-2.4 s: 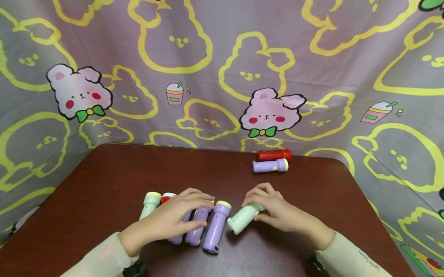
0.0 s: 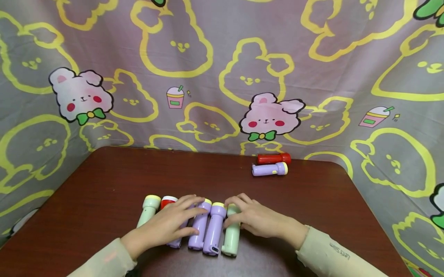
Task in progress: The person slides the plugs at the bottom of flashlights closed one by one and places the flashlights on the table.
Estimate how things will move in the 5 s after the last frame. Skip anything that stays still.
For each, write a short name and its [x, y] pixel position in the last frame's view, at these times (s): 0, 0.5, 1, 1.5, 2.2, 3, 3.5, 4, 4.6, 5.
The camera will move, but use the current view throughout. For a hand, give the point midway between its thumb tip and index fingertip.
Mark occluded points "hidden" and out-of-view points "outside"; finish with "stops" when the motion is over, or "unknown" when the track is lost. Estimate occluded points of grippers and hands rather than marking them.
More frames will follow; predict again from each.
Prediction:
purple flashlight: [270, 169] [270, 169] [270, 169] [270, 169] [270, 169] [269, 169] [270, 170] [271, 174] [274, 177] [277, 185]
left hand: [203, 223] [205, 225] [213, 231] unknown
right hand: [231, 227] [231, 223] [240, 212] [259, 194] [269, 174] [267, 171] [267, 172] [269, 176] [273, 178] [277, 185]

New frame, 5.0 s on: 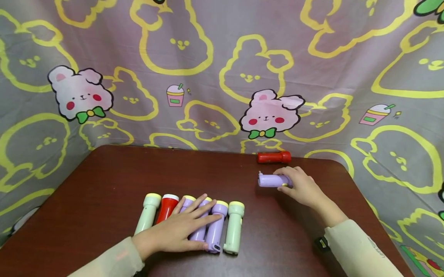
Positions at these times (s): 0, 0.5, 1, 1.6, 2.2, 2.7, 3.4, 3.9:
purple flashlight: [277, 181] [281, 188] [280, 196] [271, 204] [261, 209] [257, 209] [256, 208] [253, 206]
right hand: [276, 182] [281, 190] [280, 198] [271, 207] [258, 211] [255, 212] [253, 210] [249, 208]

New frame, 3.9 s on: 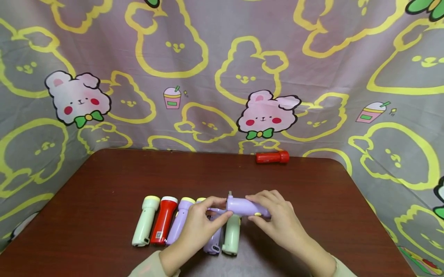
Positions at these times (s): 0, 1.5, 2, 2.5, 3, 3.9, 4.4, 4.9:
purple flashlight: [249, 208] [246, 202] [245, 202] [248, 202] [250, 205] [257, 213] [261, 217] [259, 224]
left hand: [231, 208] [226, 204] [225, 205] [227, 204] [226, 213] [213, 219] [206, 216] [203, 214]
right hand: [247, 210] [242, 204] [242, 204] [244, 204] [247, 208] [254, 215] [260, 218] [258, 225]

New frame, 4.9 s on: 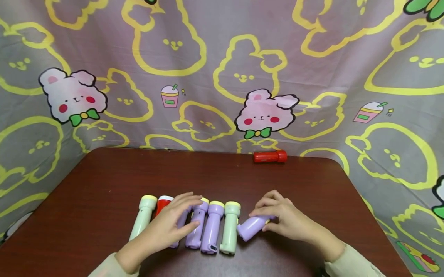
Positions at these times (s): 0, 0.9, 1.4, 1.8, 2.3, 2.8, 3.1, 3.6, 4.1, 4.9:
purple flashlight: [257, 223] [252, 229] [248, 230] stops
left hand: [201, 213] [208, 219] [211, 223] unknown
right hand: [256, 224] [251, 230] [248, 232] [244, 230] [244, 222] [244, 220] [251, 210] [266, 187] [270, 169] [264, 158]

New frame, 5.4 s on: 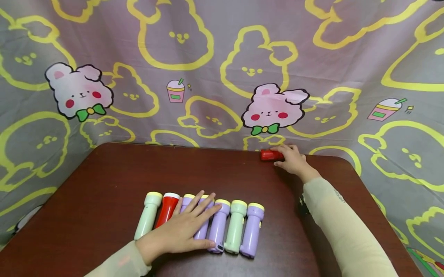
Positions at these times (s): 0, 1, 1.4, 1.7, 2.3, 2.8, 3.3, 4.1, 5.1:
red flashlight: [277, 155] [286, 163] [292, 164] [294, 166] [290, 172] [283, 177] [276, 191] [268, 204] [256, 213]
right hand: [273, 156] [285, 164] [292, 165] [293, 167] [290, 173] [283, 178] [275, 192] [266, 204] [254, 213]

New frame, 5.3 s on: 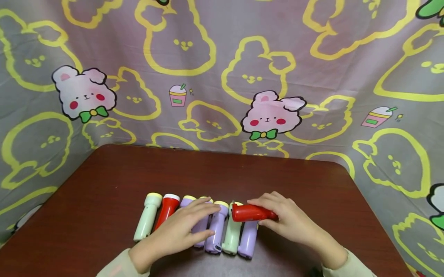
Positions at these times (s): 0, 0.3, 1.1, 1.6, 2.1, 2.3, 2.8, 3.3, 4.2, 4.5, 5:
red flashlight: [255, 213] [253, 213] [249, 209] [247, 209] [246, 210] [246, 209] [245, 208] [246, 208] [248, 208] [256, 204] [269, 208]
left hand: [218, 221] [223, 216] [226, 211] [226, 210] [226, 212] [226, 212] [225, 212] [224, 213] [226, 214] [223, 217] [205, 213]
right hand: [252, 215] [250, 215] [247, 212] [245, 211] [243, 211] [243, 211] [243, 210] [243, 209] [247, 209] [254, 207] [267, 211]

